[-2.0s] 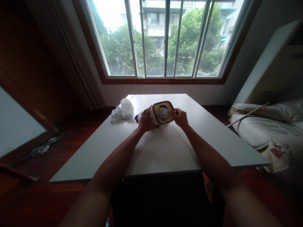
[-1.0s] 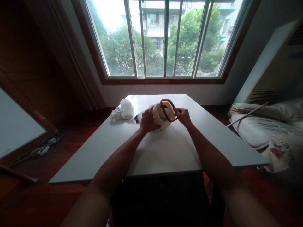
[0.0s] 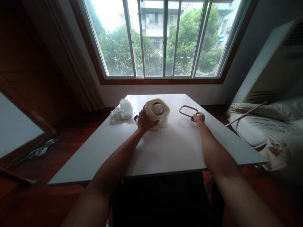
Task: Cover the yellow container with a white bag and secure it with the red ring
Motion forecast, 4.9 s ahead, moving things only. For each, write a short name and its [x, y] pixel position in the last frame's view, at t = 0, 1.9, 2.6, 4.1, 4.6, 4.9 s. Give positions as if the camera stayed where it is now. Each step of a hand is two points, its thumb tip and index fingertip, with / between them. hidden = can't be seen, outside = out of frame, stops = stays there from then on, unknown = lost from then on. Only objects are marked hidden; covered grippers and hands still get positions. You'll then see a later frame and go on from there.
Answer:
white plastic bag with trash: [157, 115] [158, 118] [159, 115] [159, 117] [158, 113] [157, 102]
right hand: [194, 115]/[196, 113] [173, 116]/[172, 114] [179, 108]/[179, 108] [172, 106]/[170, 113] [174, 96]/[168, 102] [178, 86]/[174, 89]

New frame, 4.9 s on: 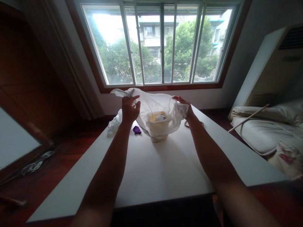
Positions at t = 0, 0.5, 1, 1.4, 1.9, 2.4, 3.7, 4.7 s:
white plastic bag with trash: [157, 113] [161, 123] [160, 124] [156, 120] [155, 114] hidden [155, 112] [160, 113]
left hand: [141, 103]/[140, 98] [162, 119]/[163, 113] [164, 120]/[162, 105] [151, 109]/[152, 104] [153, 111]/[154, 105] unknown
right hand: [179, 95]/[174, 98] [162, 108]/[161, 102] [163, 106]/[160, 103] [163, 113]/[161, 104] [168, 101]/[169, 99] [166, 102]/[166, 97] [155, 125]/[152, 112] [166, 115]/[161, 114]

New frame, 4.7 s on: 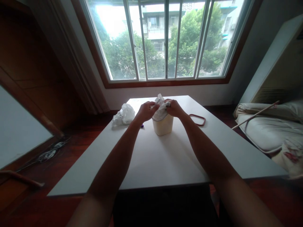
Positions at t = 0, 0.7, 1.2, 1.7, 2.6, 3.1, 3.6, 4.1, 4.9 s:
yellow plastic container: [163, 124] [163, 124] [163, 124] [165, 124] [159, 121] [150, 119] [142, 115] stops
white plastic bag with trash: [160, 108] [158, 104] [163, 105] [163, 105] [182, 98] [183, 101] [174, 111] [165, 126] [166, 123]
left hand: [159, 105]/[158, 106] [157, 106]/[161, 105] [159, 119]/[151, 100] [166, 127]/[154, 109] [163, 129]/[149, 110] [155, 122]/[138, 110] [146, 117]/[128, 111] [164, 132]/[162, 116] [150, 122]/[149, 115]
right hand: [167, 109]/[162, 108] [156, 117]/[155, 104] [164, 106]/[165, 104] [163, 106]/[165, 105] [190, 79]/[193, 77] [191, 81]/[195, 80] [176, 100]/[177, 99] [167, 132]/[164, 131] [180, 119]/[177, 116]

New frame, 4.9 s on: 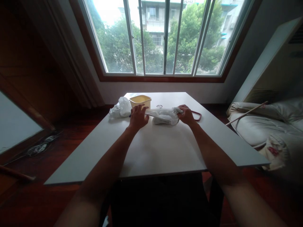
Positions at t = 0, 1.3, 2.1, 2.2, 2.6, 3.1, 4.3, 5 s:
white plastic bag with trash: [165, 116] [159, 118] [160, 125] [160, 125] [160, 125] [164, 125] stops
left hand: [149, 115]/[148, 108] [144, 110]/[150, 110] [165, 127]/[165, 121] [165, 129]/[165, 122] [166, 126]/[163, 127] [162, 124]/[163, 120] [161, 126]/[162, 124] [160, 125]/[166, 114]
right hand: [178, 113]/[175, 110] [186, 115]/[183, 112] [166, 123]/[160, 119] [166, 122]/[161, 118] [166, 113]/[165, 112] [167, 112]/[167, 114] [164, 118]/[167, 124] [168, 117]/[172, 121]

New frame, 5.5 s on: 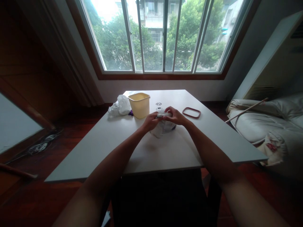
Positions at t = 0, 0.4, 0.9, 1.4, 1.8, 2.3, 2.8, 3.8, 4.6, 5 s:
white plastic bag with trash: [163, 123] [161, 123] [163, 121] [164, 117] [165, 117] [164, 120] [162, 117] [164, 118] [172, 114] [181, 109]
left hand: [163, 117]/[161, 121] [159, 113]/[161, 119] [161, 115]/[160, 117] [152, 113]/[149, 117] [152, 112]/[149, 117] [162, 115]/[160, 115] unknown
right hand: [164, 117]/[165, 113] [164, 120]/[159, 109] [178, 100]/[176, 106] [199, 97]/[193, 103] [204, 97]/[197, 103] [165, 112]/[163, 105] [165, 125]/[164, 119] [167, 121]/[166, 118] [174, 113]/[175, 113] [184, 106]/[186, 106]

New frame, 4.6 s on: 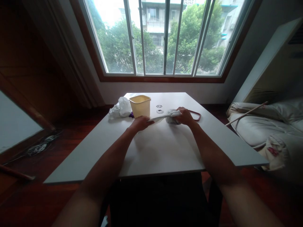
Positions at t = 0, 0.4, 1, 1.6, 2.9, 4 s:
yellow plastic container: [140, 107] [140, 107] [140, 107] [140, 107] [146, 107] [169, 110]
white plastic bag with trash: [172, 117] [182, 112] [197, 110] [206, 116] [209, 117] [209, 117]
left hand: [155, 122]/[149, 125] [154, 124]/[150, 124] [153, 126]/[152, 125] [153, 126]/[152, 126] [145, 110]/[144, 107] [140, 118]/[138, 117]
right hand: [174, 116]/[175, 116] [184, 109]/[186, 109] [201, 107]/[204, 106] [205, 114]/[210, 112] [173, 109]/[174, 107] [179, 107]/[178, 108]

